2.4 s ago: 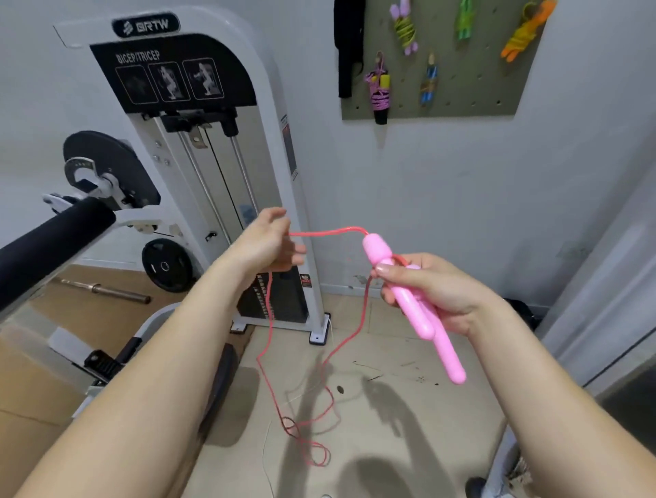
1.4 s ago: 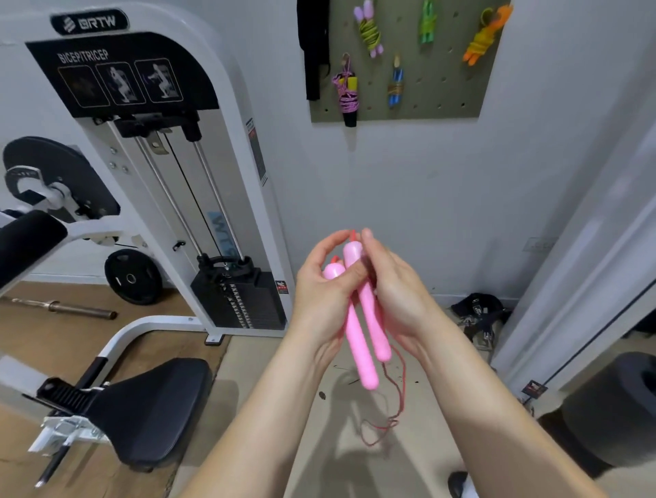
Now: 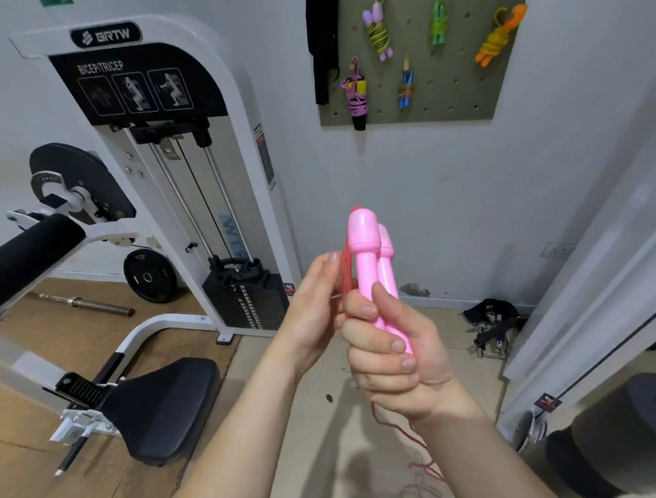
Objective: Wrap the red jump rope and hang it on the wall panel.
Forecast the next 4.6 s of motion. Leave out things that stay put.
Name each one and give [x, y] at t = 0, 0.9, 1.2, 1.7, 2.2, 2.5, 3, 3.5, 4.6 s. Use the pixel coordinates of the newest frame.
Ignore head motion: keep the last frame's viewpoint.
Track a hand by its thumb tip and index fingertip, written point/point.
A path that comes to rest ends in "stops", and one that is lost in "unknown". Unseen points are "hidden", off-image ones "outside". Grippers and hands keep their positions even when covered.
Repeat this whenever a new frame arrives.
red jump rope with pink handles: [375, 282] [289, 258] [255, 304] [218, 323] [231, 318] [242, 320] [295, 198] [269, 209] [306, 274]
left hand: [342, 255]/[360, 275] [272, 267]/[280, 270] [246, 304]/[252, 295] [227, 289]/[227, 276] [215, 295]/[219, 273] [242, 280]/[232, 285] [214, 239]/[221, 218] [183, 146]/[291, 169] [286, 270]/[295, 258]
right hand: [352, 288]/[353, 312] [313, 276]/[305, 273] [290, 289]/[290, 296] [224, 348]/[251, 332] [251, 348]/[273, 353] [260, 344]/[291, 335] [290, 225]/[313, 235] [246, 224]/[272, 251] [328, 282]/[329, 276]

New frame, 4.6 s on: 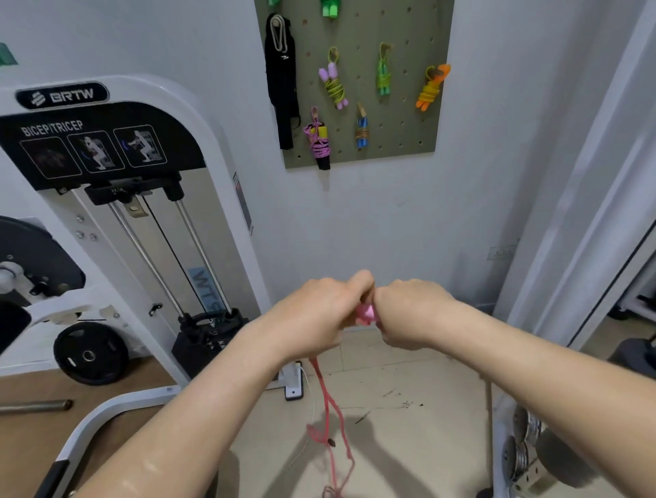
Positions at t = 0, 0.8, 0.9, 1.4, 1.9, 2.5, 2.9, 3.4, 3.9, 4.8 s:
red jump rope with pink handles: [366, 312] [354, 316] [356, 297] [353, 290] [335, 302] [333, 397] [325, 368] [316, 343] [308, 292] [334, 269]
left hand: [349, 311]/[360, 298] [370, 299]/[382, 333] [346, 305]/[361, 313] [350, 313]/[350, 302] [342, 329]/[345, 344] [329, 364]/[334, 374] [310, 328]/[321, 339] [324, 346]/[316, 350] [308, 299]/[312, 314] [335, 314]/[337, 304]
right hand: [386, 315]/[380, 310] [361, 354]/[393, 336] [361, 332]/[386, 324] [364, 316]/[372, 310] [347, 310]/[355, 300] [337, 440]/[361, 409] [308, 329]/[357, 365] [308, 289]/[355, 346] [326, 271]/[318, 304] [350, 243]/[357, 256]

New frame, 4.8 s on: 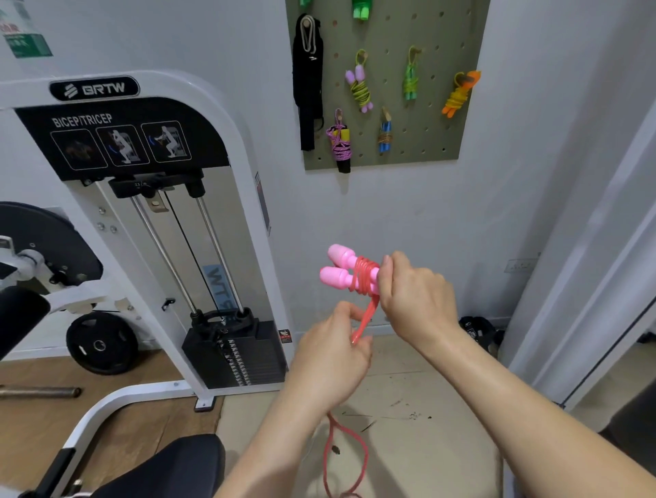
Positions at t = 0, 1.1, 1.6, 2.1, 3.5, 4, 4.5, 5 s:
red jump rope with pink handles: [366, 278] [380, 358] [345, 302] [361, 303] [356, 325] [342, 313] [389, 286] [400, 332]
left hand: [366, 326]/[368, 316] [366, 313]/[368, 320] [339, 310]/[339, 317] [373, 332]/[380, 332] [353, 281]/[353, 314] [342, 320]/[356, 325] [396, 320]/[401, 327] [407, 308]/[396, 299]
right hand: [385, 253]/[390, 267] [363, 328]/[401, 334] [367, 269]/[365, 309] [387, 272]/[389, 294] [378, 245]/[378, 292] [387, 253]/[378, 293] [417, 237]/[422, 261] [395, 263]/[420, 281]

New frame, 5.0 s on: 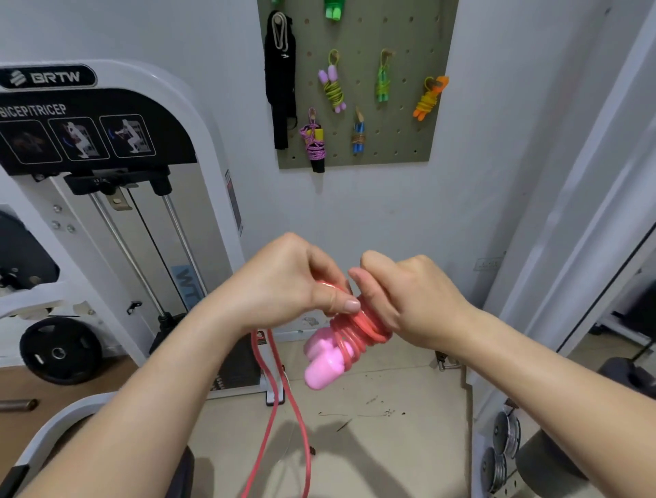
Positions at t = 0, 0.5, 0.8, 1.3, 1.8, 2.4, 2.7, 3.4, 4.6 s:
red jump rope with pink handles: [357, 331] [356, 291] [342, 258] [356, 253] [362, 273] [357, 304] [321, 266] [335, 313] [340, 299]
left hand: [364, 306]/[353, 298] [336, 261]/[336, 289] [351, 273]/[352, 283] [372, 308]/[358, 317] [382, 295]/[316, 292] [369, 337]/[380, 299] [345, 259]/[322, 260] [336, 373]/[343, 348] [331, 289]/[334, 294]
right hand: [352, 262]/[377, 279] [370, 205]/[378, 256] [388, 192]/[378, 238] [382, 189]/[395, 216] [364, 203]/[383, 231] [322, 225]/[356, 247] [315, 290]/[325, 260] [349, 287]/[342, 291] [323, 300]/[346, 291]

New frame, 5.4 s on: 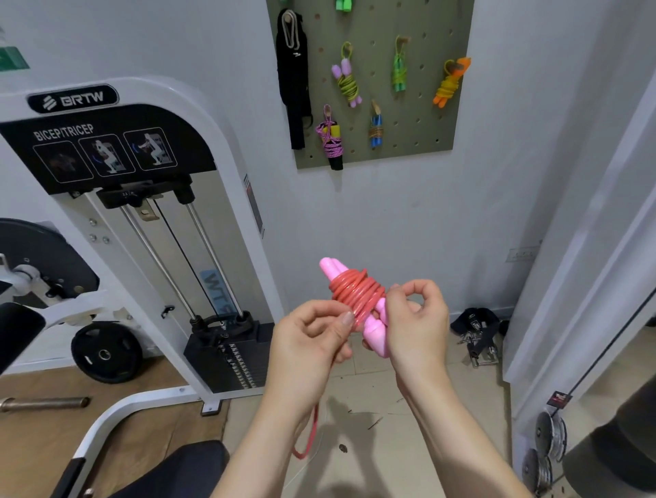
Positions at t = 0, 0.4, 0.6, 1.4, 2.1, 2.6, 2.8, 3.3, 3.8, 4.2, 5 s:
red jump rope with pink handles: [357, 295] [356, 294] [356, 336] [368, 333] [373, 318] [366, 333] [379, 335] [400, 308] [388, 312] [371, 320] [359, 347]
left hand: [350, 314]/[350, 309] [354, 330]/[333, 323] [346, 377]/[351, 329] [358, 328]/[354, 299] [335, 345]/[341, 343] [344, 350]/[335, 351] [357, 343]/[348, 334] [320, 342]/[327, 342] [335, 312]/[351, 298] [328, 350]/[335, 348] [366, 311]/[359, 299]
right hand: [390, 285]/[394, 296] [382, 300]/[386, 303] [357, 317]/[365, 321] [348, 260]/[370, 234] [364, 342]/[362, 308] [341, 345]/[365, 330] [344, 365]/[382, 342] [380, 287]/[380, 304] [368, 289]/[360, 307] [347, 337]/[360, 310] [328, 356]/[356, 353]

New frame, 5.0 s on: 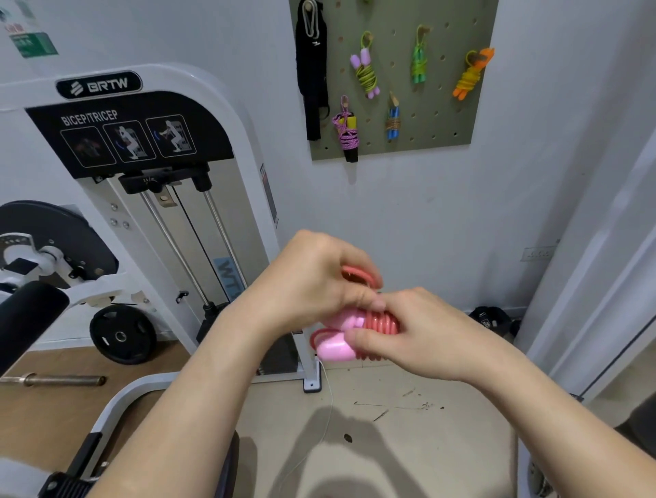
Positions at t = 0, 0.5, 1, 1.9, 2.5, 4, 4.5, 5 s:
red jump rope with pink handles: [375, 331] [397, 362] [373, 327] [395, 331] [372, 340] [377, 334] [371, 338] [373, 352]
left hand: [384, 296]/[376, 284] [355, 245]/[394, 220] [348, 291]/[342, 289] [350, 288]/[358, 295] [328, 307]/[342, 315] [344, 312]/[352, 320] [336, 332]/[339, 318] [328, 345]/[343, 315]
right hand: [344, 338]/[371, 338] [359, 334]/[338, 351] [344, 334]/[369, 332] [393, 297]/[356, 319] [344, 338]/[329, 317] [353, 334]/[348, 309] [349, 345]/[350, 321] [351, 351]/[335, 331]

